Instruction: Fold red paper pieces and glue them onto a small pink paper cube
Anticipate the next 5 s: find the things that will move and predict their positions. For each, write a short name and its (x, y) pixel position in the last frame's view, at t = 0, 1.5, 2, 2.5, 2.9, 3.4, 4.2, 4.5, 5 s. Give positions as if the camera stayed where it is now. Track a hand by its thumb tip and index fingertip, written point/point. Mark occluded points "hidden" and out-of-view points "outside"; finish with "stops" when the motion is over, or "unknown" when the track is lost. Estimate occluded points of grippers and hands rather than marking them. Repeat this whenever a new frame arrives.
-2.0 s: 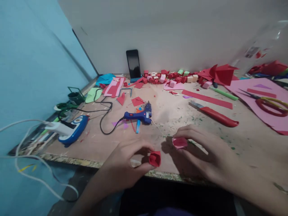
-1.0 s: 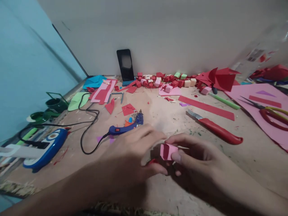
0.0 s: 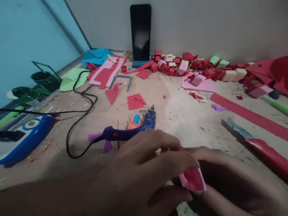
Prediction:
small pink paper cube: (194, 179) (188, 173) (199, 173) (204, 155) (202, 151) (202, 156) (199, 153) (199, 158) (203, 156)
folded red paper piece: (173, 213) (173, 213) (173, 213) (180, 206) (176, 159) (179, 158) (162, 153) (177, 154) (181, 153)
left hand: (187, 185)/(195, 179) (172, 182)/(196, 161) unknown

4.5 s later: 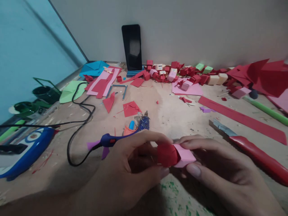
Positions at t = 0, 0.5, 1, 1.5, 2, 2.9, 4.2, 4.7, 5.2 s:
small pink paper cube: (184, 156) (187, 154) (193, 160) (189, 160) (184, 158) (181, 161) (186, 164) (183, 166) (183, 166)
folded red paper piece: (167, 155) (169, 153) (173, 162) (172, 163) (169, 160) (166, 160) (172, 166) (170, 168) (169, 168)
left hand: (170, 167)/(171, 148) (175, 162)/(176, 153) (163, 168)/(172, 155) (159, 163)/(173, 162) (167, 167)/(174, 166) (175, 167)/(173, 160) (163, 166)/(181, 164) (173, 180)/(180, 165) (173, 174)/(177, 167)
right hand: (183, 160)/(182, 152) (187, 156)/(186, 148) (196, 161)/(186, 148) (192, 162)/(185, 147) (182, 166)/(180, 151) (181, 166)/(179, 153) (185, 166)/(175, 155) (184, 168)/(175, 155) (180, 173)/(173, 158)

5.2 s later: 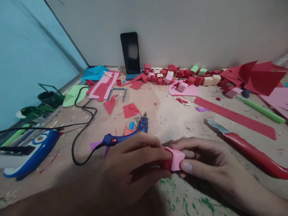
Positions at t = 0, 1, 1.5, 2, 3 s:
small pink paper cube: (177, 160) (176, 153) (176, 155) (174, 146) (170, 147)
folded red paper piece: (165, 161) (166, 153) (165, 155) (164, 154) (177, 168)
left hand: (168, 167)/(171, 160) (165, 161)/(165, 156) (165, 160)/(169, 158) (158, 160)/(175, 152) (163, 177)/(167, 179)
right hand: (175, 166)/(169, 153) (172, 159)/(168, 148) (172, 161)/(168, 151) (173, 148)/(166, 149) (182, 162)/(180, 167)

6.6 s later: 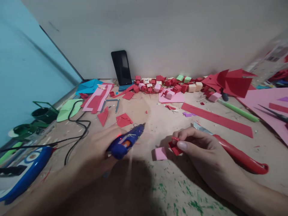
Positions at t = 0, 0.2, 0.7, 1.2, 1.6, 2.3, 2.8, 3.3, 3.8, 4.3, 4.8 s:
small pink paper cube: (161, 154) (161, 154) (161, 154) hidden hidden (152, 140) (155, 144) (155, 147) (155, 149) stops
folded red paper piece: (176, 146) (175, 144) (169, 137) (163, 156) (168, 159) (178, 147) (174, 173) (171, 167) (174, 164) (174, 162) (173, 160)
blue hot glue gun: (127, 140) (130, 141) (132, 150) (140, 134) stops
left hand: (126, 144)/(129, 138) (124, 147)/(130, 139) (125, 154)/(132, 140) (165, 165)/(170, 157) (166, 170)/(170, 159) (155, 137)/(156, 134) (155, 137)/(156, 136) (158, 144)/(155, 138) (159, 142)/(156, 139) (158, 143)/(157, 141) (159, 145)/(155, 145)
right hand: (177, 144)/(182, 144) (176, 142)/(179, 141) (184, 138)/(177, 134) (192, 182)/(174, 170) (193, 175)/(177, 162) (180, 155)/(182, 147) (174, 175)/(165, 162) (175, 175)/(160, 170) (180, 175)/(167, 179) (176, 164)/(171, 172) (178, 163)/(169, 170)

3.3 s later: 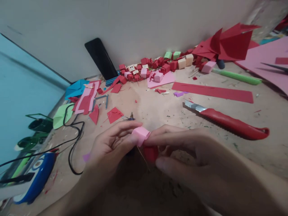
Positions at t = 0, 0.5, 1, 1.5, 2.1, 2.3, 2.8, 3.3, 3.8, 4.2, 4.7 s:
small pink paper cube: (141, 135) (140, 137) (140, 137) (142, 138) (142, 139) (142, 139) (143, 140) (142, 141) (142, 140) (141, 147) (139, 151)
folded red paper piece: (151, 153) (157, 149) (153, 147) (150, 146) (150, 144) (151, 144) (149, 145) (150, 144) stops
left hand: (142, 132)/(140, 126) (139, 130)/(140, 128) (139, 131)/(142, 129) (141, 132)/(141, 133) (143, 134)/(147, 134) (144, 133)/(149, 134) (143, 135)/(145, 135) (145, 137)/(147, 136) (143, 135)/(148, 132) (142, 131)/(151, 148) (142, 130)/(149, 164)
right hand: (157, 159)/(136, 158) (164, 158)/(147, 165) (157, 149)/(148, 159) (158, 147)/(143, 157) (159, 147)/(146, 153) (159, 148)/(146, 151) (159, 146)/(145, 155) (160, 146)/(142, 153) (152, 147)/(137, 148) (152, 151)/(147, 169) (146, 149)/(136, 155)

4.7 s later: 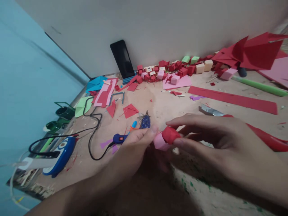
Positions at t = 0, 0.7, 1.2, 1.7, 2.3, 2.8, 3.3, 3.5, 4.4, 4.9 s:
small pink paper cube: (160, 142) (161, 138) (162, 140) (163, 140) (165, 139) (164, 139) (162, 138) (163, 140) (160, 137) (162, 136)
left hand: (163, 125)/(167, 156) (177, 148)/(177, 131) (178, 152)/(180, 134) (179, 155)/(181, 132) (178, 149)/(180, 129) (175, 148)/(173, 126) (174, 145)/(171, 127) (173, 148)/(171, 129) (166, 139)/(166, 125) (170, 147)/(168, 126)
right hand: (170, 140)/(160, 144) (172, 138)/(163, 136) (172, 138)/(166, 142) (174, 137)/(168, 141) (175, 136)/(170, 138) (175, 138)/(169, 138) (173, 136)/(170, 138) (175, 137)/(171, 140) (174, 138)/(166, 134) (181, 142)/(173, 142)

